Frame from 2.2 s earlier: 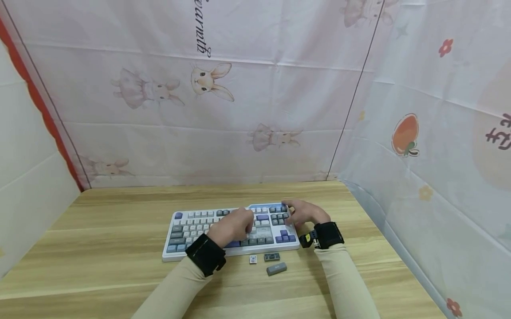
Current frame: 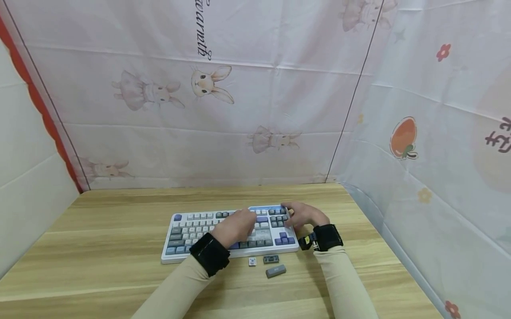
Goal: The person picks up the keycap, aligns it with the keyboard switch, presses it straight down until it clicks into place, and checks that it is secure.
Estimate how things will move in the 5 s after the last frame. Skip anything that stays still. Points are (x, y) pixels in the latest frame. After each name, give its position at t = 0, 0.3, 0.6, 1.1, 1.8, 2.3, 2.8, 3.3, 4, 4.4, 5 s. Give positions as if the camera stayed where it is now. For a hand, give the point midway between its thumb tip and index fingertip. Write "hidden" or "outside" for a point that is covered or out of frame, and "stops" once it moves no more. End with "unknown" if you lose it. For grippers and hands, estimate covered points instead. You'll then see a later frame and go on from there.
left hand: (244, 233) (242, 229) (246, 229) (243, 229) (246, 227) (242, 229) (240, 229) (247, 238) (255, 258) (255, 262) (251, 265)

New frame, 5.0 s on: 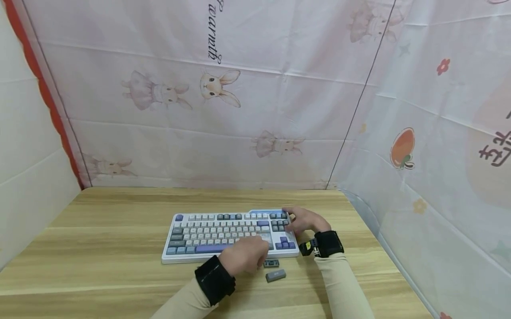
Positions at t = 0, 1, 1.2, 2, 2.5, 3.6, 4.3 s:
small white keycap: hidden (261, 248) (260, 245) (257, 240) (254, 232) stops
left hand: (252, 267) (259, 251) (260, 248) (260, 244) (256, 235) (253, 237) (253, 237)

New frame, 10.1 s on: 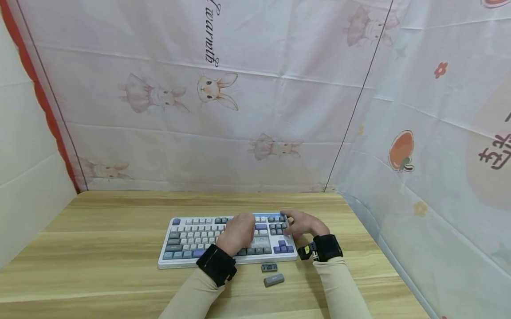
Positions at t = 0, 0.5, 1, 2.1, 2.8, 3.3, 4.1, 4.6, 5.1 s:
left hand: (245, 240) (245, 237) (246, 237) (250, 238) (270, 258) (274, 271) stops

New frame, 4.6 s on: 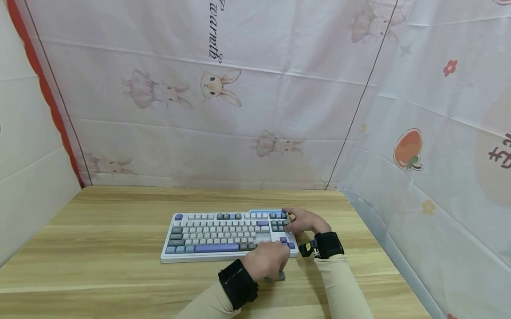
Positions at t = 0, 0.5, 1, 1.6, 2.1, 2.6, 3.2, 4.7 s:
long gray keycap: (276, 276) (276, 276) (278, 271) (272, 251) (263, 242) hidden hidden hidden
left hand: (273, 273) (274, 271) (272, 269) (268, 255) (260, 241) (257, 237) (259, 238) (262, 236)

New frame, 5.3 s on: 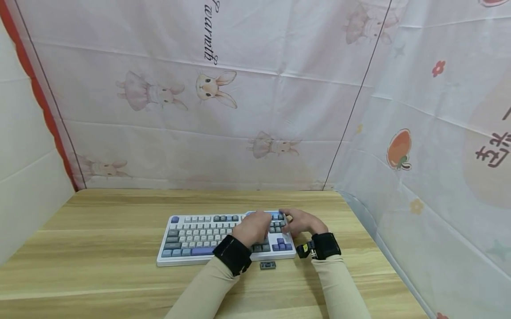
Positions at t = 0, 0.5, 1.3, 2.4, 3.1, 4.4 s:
left hand: (260, 234) (263, 230) (263, 229) (265, 251) (265, 266) (258, 266)

